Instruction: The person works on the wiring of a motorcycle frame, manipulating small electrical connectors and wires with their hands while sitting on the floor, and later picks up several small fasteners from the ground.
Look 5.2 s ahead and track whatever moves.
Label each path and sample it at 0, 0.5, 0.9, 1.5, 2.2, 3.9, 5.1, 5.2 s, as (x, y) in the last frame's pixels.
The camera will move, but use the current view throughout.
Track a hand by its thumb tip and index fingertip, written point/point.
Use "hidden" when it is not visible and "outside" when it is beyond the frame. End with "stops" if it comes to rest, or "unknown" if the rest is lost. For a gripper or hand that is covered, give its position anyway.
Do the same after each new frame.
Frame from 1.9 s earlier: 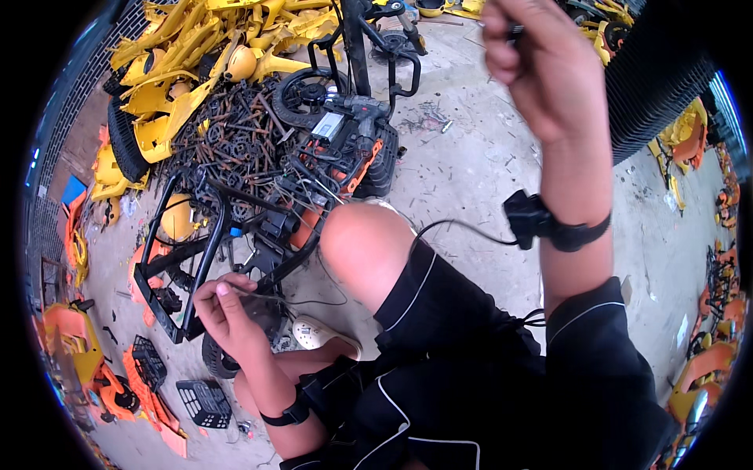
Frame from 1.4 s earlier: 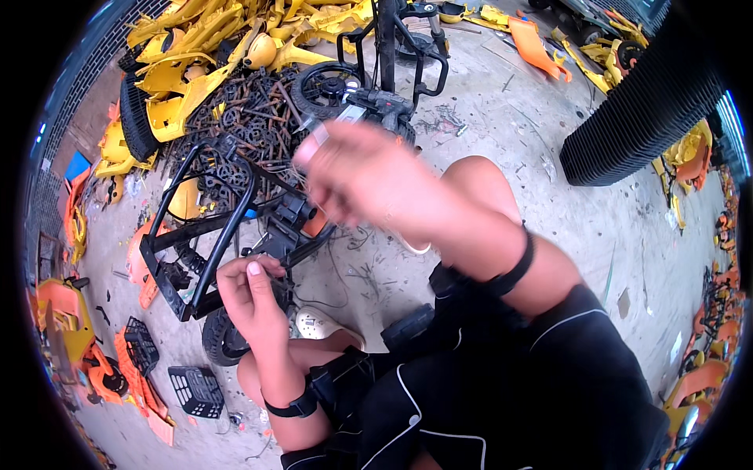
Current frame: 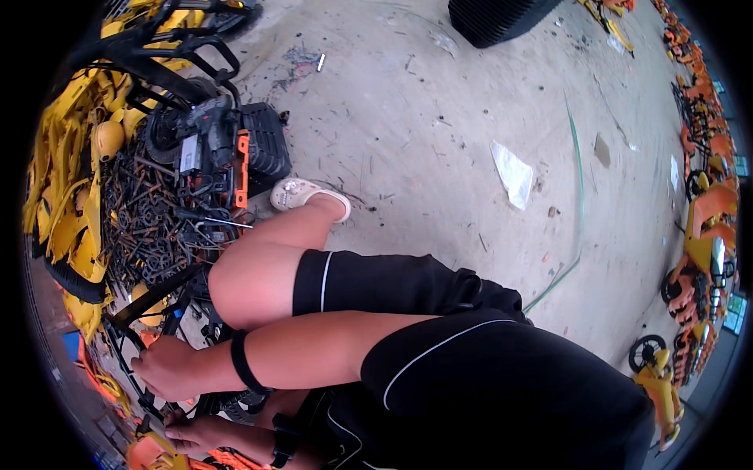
left hand: (165, 428)/(166, 422) (154, 439)/(152, 433) (143, 427)/(140, 410) (169, 431)/(171, 422) (162, 444)/(161, 427) (161, 436)/(171, 440) (156, 429)/(165, 429) (155, 429)/(165, 428)
right hand: (157, 382)/(154, 369) (167, 399)/(162, 389) (164, 392)/(159, 381) (154, 180)/(167, 180) (316, 184)/(326, 185) (394, 203)/(396, 211) (336, 203)/(346, 201) (340, 197)/(350, 194)

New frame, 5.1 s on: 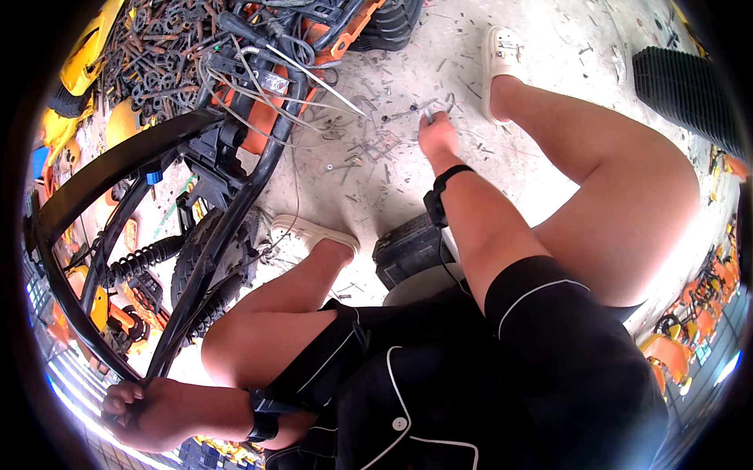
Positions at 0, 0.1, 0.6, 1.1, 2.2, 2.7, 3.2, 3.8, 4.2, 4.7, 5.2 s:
small silver metal tool: (428, 115) (436, 110) (390, 128) (387, 153) (381, 106) (389, 145) (401, 89) (400, 149) (408, 150) (419, 151) (429, 152)
right hand: (424, 118)/(433, 121) (430, 114)/(440, 116) (390, 134)/(398, 135) (390, 156)/(395, 151) (385, 109)/(390, 106) (399, 143)/(401, 142) (400, 95)/(406, 95) (408, 160)/(412, 155) (410, 192)/(414, 185) (427, 184)/(436, 182) (431, 151)/(442, 155)

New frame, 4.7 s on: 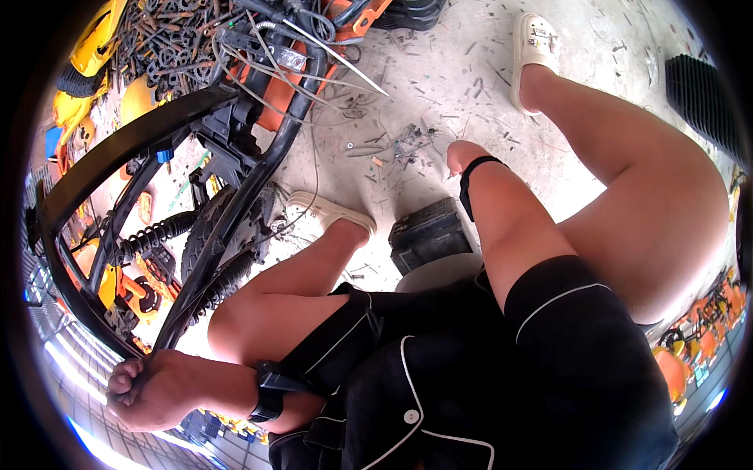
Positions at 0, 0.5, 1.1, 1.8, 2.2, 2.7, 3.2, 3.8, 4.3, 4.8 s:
small silver metal tool: (441, 135) (452, 136) (452, 124) (473, 94) (491, 92) (496, 93) (475, 85) (465, 70) (418, 128) (422, 79)
right hand: (448, 169)/(457, 168) (454, 136)/(465, 140) (452, 117)/(461, 120) (474, 103)/(474, 96) (487, 100)/(493, 100) (489, 91)/(500, 99) (473, 89)/(482, 88) (461, 80)/(472, 77) (426, 132)/(429, 124) (428, 87)/(427, 82)

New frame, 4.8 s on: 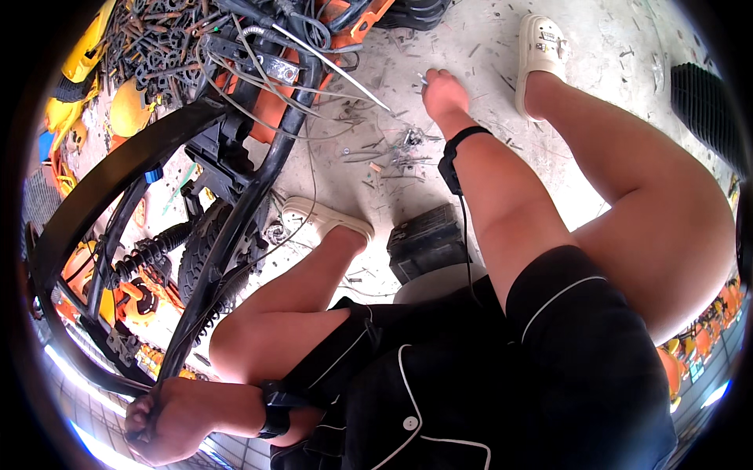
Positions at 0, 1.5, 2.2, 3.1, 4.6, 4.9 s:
thin dark cable: (155, 405) (163, 401) (138, 408) (135, 424) (151, 417) (137, 391)
small silver metal tool: (422, 80) (421, 98) hidden hidden hidden hidden
left hand: (132, 435)/(131, 433) (135, 424)/(140, 412) (131, 414)/(123, 397) (149, 428)/(129, 406) (135, 426)/(116, 380) (152, 401)/(124, 380)
right hand: (429, 89)/(428, 83) (420, 111)/(433, 106) (213, 118)/(250, 72) (147, 450)/(131, 426) (153, 410)/(147, 414) (128, 386)/(131, 391)

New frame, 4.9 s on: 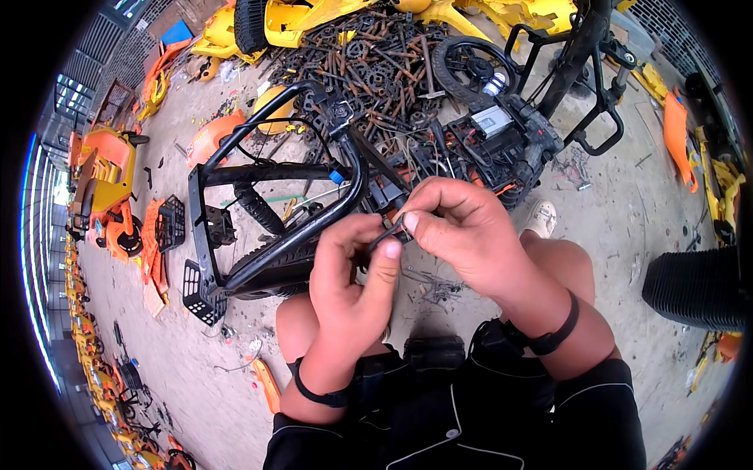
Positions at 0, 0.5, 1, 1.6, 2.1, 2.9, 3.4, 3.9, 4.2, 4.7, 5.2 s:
thin dark cable: (391, 231) (396, 239) (395, 233) (401, 228) (394, 223) (409, 228) (414, 257) (412, 261) (407, 262) (402, 250) (406, 271)
left hand: (397, 244)/(379, 221) (387, 248)/(377, 242) (389, 234)/(394, 240) (399, 241)/(386, 223) (395, 238)/(381, 223) (408, 234)/(400, 220) (390, 257)/(404, 234) (389, 260)/(403, 235) (390, 255)/(400, 236) (382, 256)/(392, 234) (389, 277)/(396, 265)
right hand: (408, 223)/(403, 226) (402, 238)/(399, 238) (408, 232)/(403, 233) (405, 232)/(405, 228) (403, 237)/(399, 219) (422, 232)/(422, 226) (433, 268)/(426, 261) (425, 272)/(419, 266) (417, 269)/(414, 272) (418, 262)/(414, 256) (427, 274)/(427, 267)

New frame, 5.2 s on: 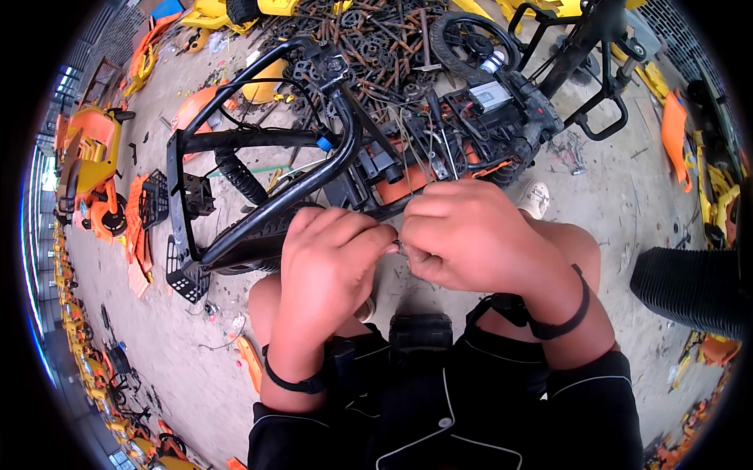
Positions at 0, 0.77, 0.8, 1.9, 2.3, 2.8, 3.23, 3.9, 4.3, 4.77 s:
thin dark cable: (398, 244) (395, 242) (395, 241) (390, 230) (391, 231) (392, 224) (395, 225) (412, 217) (409, 212) (395, 206)
left hand: (379, 251)/(386, 238) (375, 246)/(386, 226) (375, 245)/(387, 225) (382, 234)/(380, 218) (384, 234)/(382, 221) (374, 234)/(382, 211) (378, 232)/(388, 209) (393, 229)/(390, 210) (399, 241)/(399, 233) (380, 228)/(393, 232)
right hand: (420, 248)/(422, 241) (409, 245)/(408, 249) (409, 244)/(409, 248) (403, 233)/(402, 228) (403, 236)/(406, 232) (407, 231)/(408, 217) (411, 235)/(415, 226) (436, 223)/(427, 230) (437, 194)/(416, 213) (411, 198)/(397, 209)

